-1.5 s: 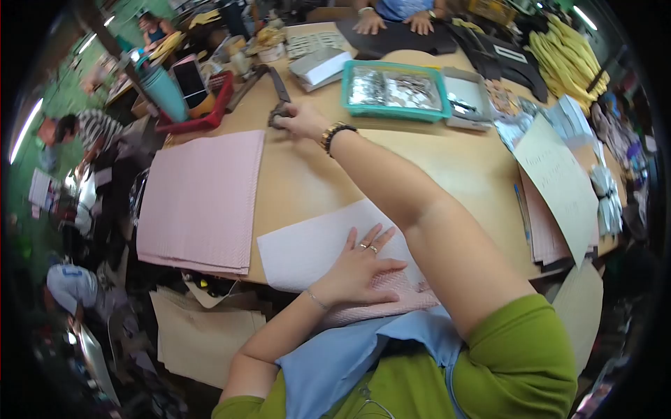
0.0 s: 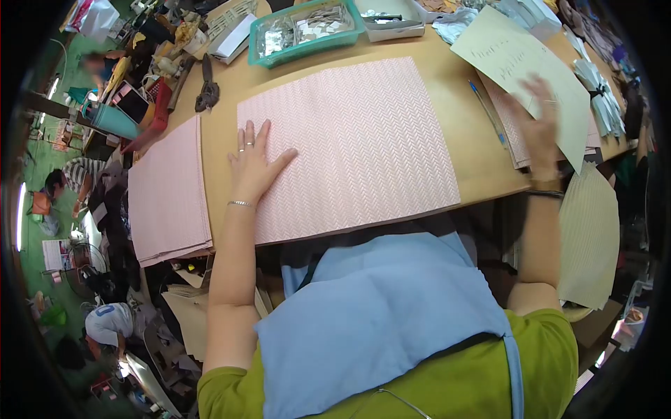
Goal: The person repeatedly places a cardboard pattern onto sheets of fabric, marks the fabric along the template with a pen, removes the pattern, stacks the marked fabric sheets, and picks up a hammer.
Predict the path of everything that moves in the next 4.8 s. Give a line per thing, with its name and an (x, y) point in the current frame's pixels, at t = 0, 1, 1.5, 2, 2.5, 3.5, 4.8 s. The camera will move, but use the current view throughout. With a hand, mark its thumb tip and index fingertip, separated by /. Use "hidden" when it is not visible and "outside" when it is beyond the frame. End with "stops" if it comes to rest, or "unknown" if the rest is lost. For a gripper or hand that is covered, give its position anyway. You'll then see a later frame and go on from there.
pale green cardboard pattern: (529, 79) (545, 69) (409, 82) (351, 143) (341, 142) stops
pink woven-pattern fabric sheet: (346, 152) (350, 221) stops
left hand: (295, 155)/(265, 124) (234, 127)/(231, 125) (203, 126)/(213, 128) (114, 228)/(96, 244) (264, 138)/(239, 119) unknown
right hand: (514, 98)/(522, 82) (612, 134)/(610, 122) (527, 117)/(520, 101) (436, 137)/(441, 106) (422, 135)/(431, 105) (388, 93)/(397, 68) (487, 111)/(491, 101)

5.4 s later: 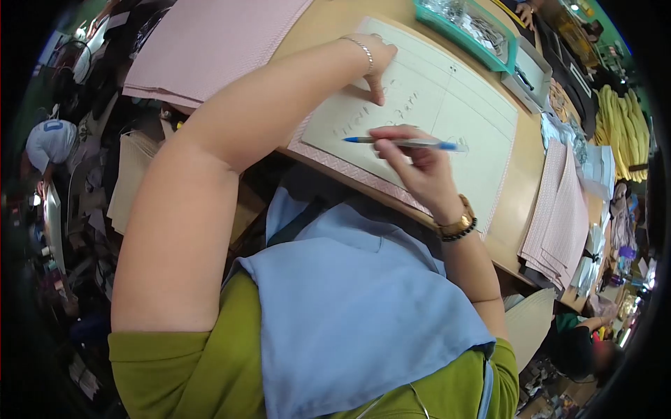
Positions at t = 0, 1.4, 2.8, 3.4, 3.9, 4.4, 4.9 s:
pale green cardboard pattern: (425, 120) (425, 120) (428, 122) (367, 15) (415, 41) (479, 124) (580, 163)
blue ballpoint pen: (404, 142) (504, 236) (504, 206) (505, 172) (626, 264) (557, 256) (579, 290)
pink woven-pattern fabric sheet: (356, 174) (356, 174) (356, 174) (403, 138) (579, 217) (568, 216) (568, 216)
pink woven-pattern fabric sheet: (210, 47) (210, 47) (210, 47) (210, 47) (210, 47) (210, 47) (233, 37)
left hand: (373, 104)/(388, 50) (368, 100)/(390, 47) (354, 64)/(341, 36) (218, 16)/(247, 13) (266, 26)/(303, 22) (326, 45)/(309, 20) (301, 65)/(292, 56)
right hand: (380, 145)/(373, 135) (489, 233)/(490, 229) (493, 205)/(503, 199) (495, 174)/(499, 174) (625, 247)/(628, 251) (548, 223)/(546, 217) (588, 268)/(590, 259)

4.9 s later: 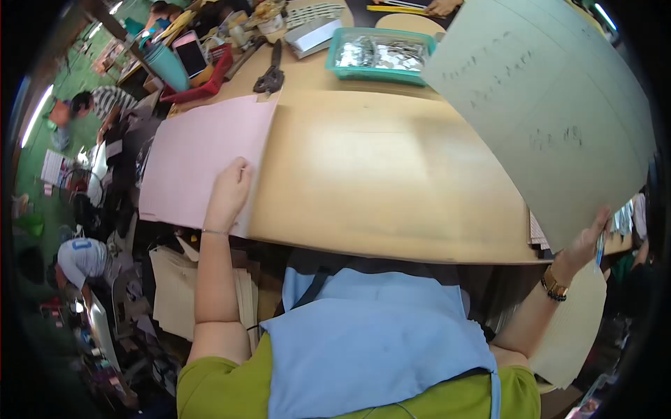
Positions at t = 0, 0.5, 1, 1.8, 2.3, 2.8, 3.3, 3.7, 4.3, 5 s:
pale green cardboard pattern: (545, 115) (504, 141) (402, 173) stops
blue ballpoint pen: (601, 243) (598, 239) (498, 198) (488, 144) (488, 144) (489, 144) (393, 198) (333, 231) (357, 236) (496, 244)
pink woven-pattern fabric sheet: (204, 162) (385, 184) (385, 253) stops
left hand: (257, 171)/(251, 164) (333, 174)/(319, 134) (330, 151)/(310, 122) (329, 153)/(313, 123) (329, 153)/(313, 122) (342, 179)/(338, 129) (342, 193)/(343, 132) (343, 192)/(343, 134) (342, 194)/(343, 132) (338, 192)/(345, 127)
right hand: (599, 215)/(599, 203) (588, 212)/(589, 202) (484, 187)/(491, 166) (467, 149)/(479, 134) (467, 148)/(480, 133) (470, 145)/(480, 131) (379, 204)/(371, 196) (319, 240)/(318, 234) (341, 242)/(341, 237) (482, 245)/(483, 244)

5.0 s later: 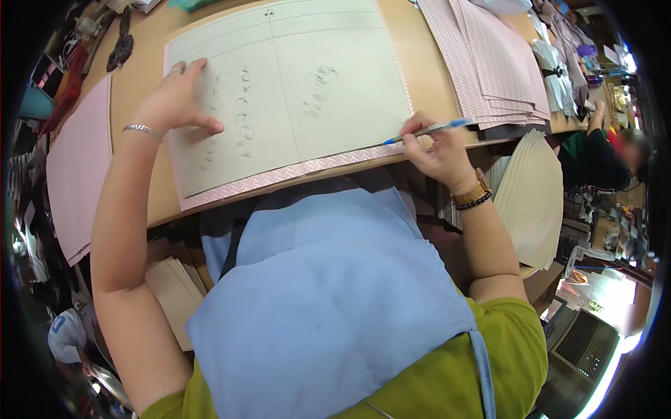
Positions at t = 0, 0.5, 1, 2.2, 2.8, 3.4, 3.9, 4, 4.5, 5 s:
pale green cardboard pattern: (285, 92) (285, 92) (285, 92) (234, 46) (324, 66) (444, 4) (327, 85) (304, 83) (286, 87) (291, 89)
blue ballpoint pen: (425, 132) (429, 122) (411, 109) (595, 70) (498, 107) (557, 133) (468, 92) (433, 79) (417, 82) (405, 33)
pink woven-pattern fabric sheet: (299, 170) (299, 170) (299, 170) (516, 42) (495, 49) stops
pink woven-pattern fabric sheet: (79, 168) (79, 168) (79, 168) (79, 168) (79, 168) (224, 126) (191, 121) (295, 181) stops
left hand: (212, 133)/(200, 58) (212, 134)/(200, 61) (209, 118)/(175, 81) (106, 129)/(124, 100) (115, 149)/(93, 153) (172, 150)/(152, 113) (205, 88)/(183, 69) (194, 89)/(171, 72) (196, 94)/(172, 70) (196, 95)/(172, 69)
right hand: (406, 137)/(407, 136) (413, 133)/(411, 131) (394, 116)/(402, 97) (590, 47)/(588, 43) (465, 78)/(455, 63) (547, 94)/(530, 70) (435, 74)/(433, 64) (406, 65)/(413, 48) (389, 75)/(402, 52) (376, 38)/(388, 17)

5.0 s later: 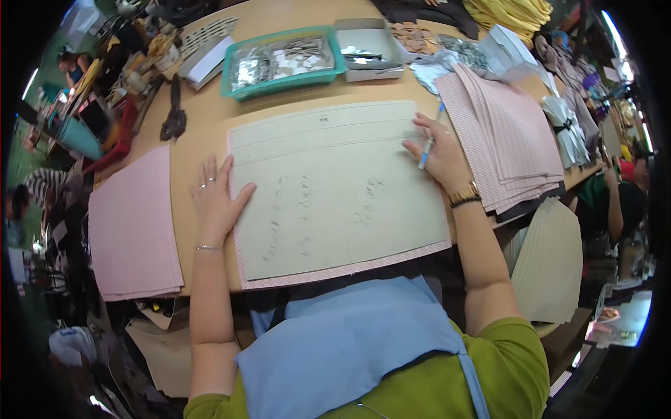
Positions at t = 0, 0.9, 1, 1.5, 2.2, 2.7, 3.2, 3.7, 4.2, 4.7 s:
blue ballpoint pen: (431, 137) (425, 134) (425, 134) (426, 132) (424, 133) (439, 132) (274, 275) (274, 282) (457, 238) (473, 234)
right hand: (407, 145)/(416, 122) (402, 146)/(413, 122) (401, 146)/(412, 121) (402, 145)/(411, 120) (401, 145)/(413, 124) (435, 124)/(423, 115) (264, 287)/(262, 282) (265, 291)/(263, 287) (434, 245)/(433, 241) (454, 240)/(453, 236)

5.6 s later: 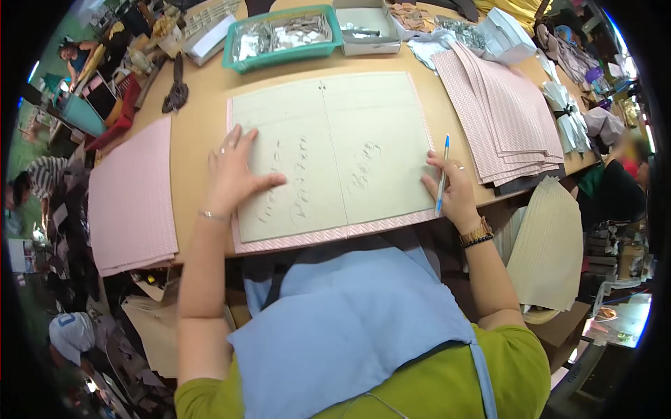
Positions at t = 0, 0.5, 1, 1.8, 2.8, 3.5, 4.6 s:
pale green cardboard pattern: (330, 155) (325, 149) (258, 86) (308, 108) (341, 97) (437, 67) (329, 146)
blue ballpoint pen: (442, 176) (441, 174) (424, 148) (467, 134) (464, 154) (551, 162) (432, 134)
pink woven-pattern fabric sheet: (341, 233) (341, 233) (350, 181) (531, 112) stops
pink woven-pattern fabric sheet: (131, 197) (131, 197) (131, 197) (131, 197) (138, 197) (298, 171) (325, 233)
left hand: (280, 178)/(250, 132) (229, 141)/(220, 122) (172, 152)/(190, 133) (180, 152)/(202, 133) (175, 201)/(153, 191) (239, 187)/(221, 152) (247, 156)/(224, 128)
right hand: (427, 177)/(432, 162) (425, 179)/(431, 164) (413, 152)/(417, 147) (447, 118)/(433, 109) (436, 124)/(423, 109) (537, 124)/(525, 115) (410, 136)/(419, 109)

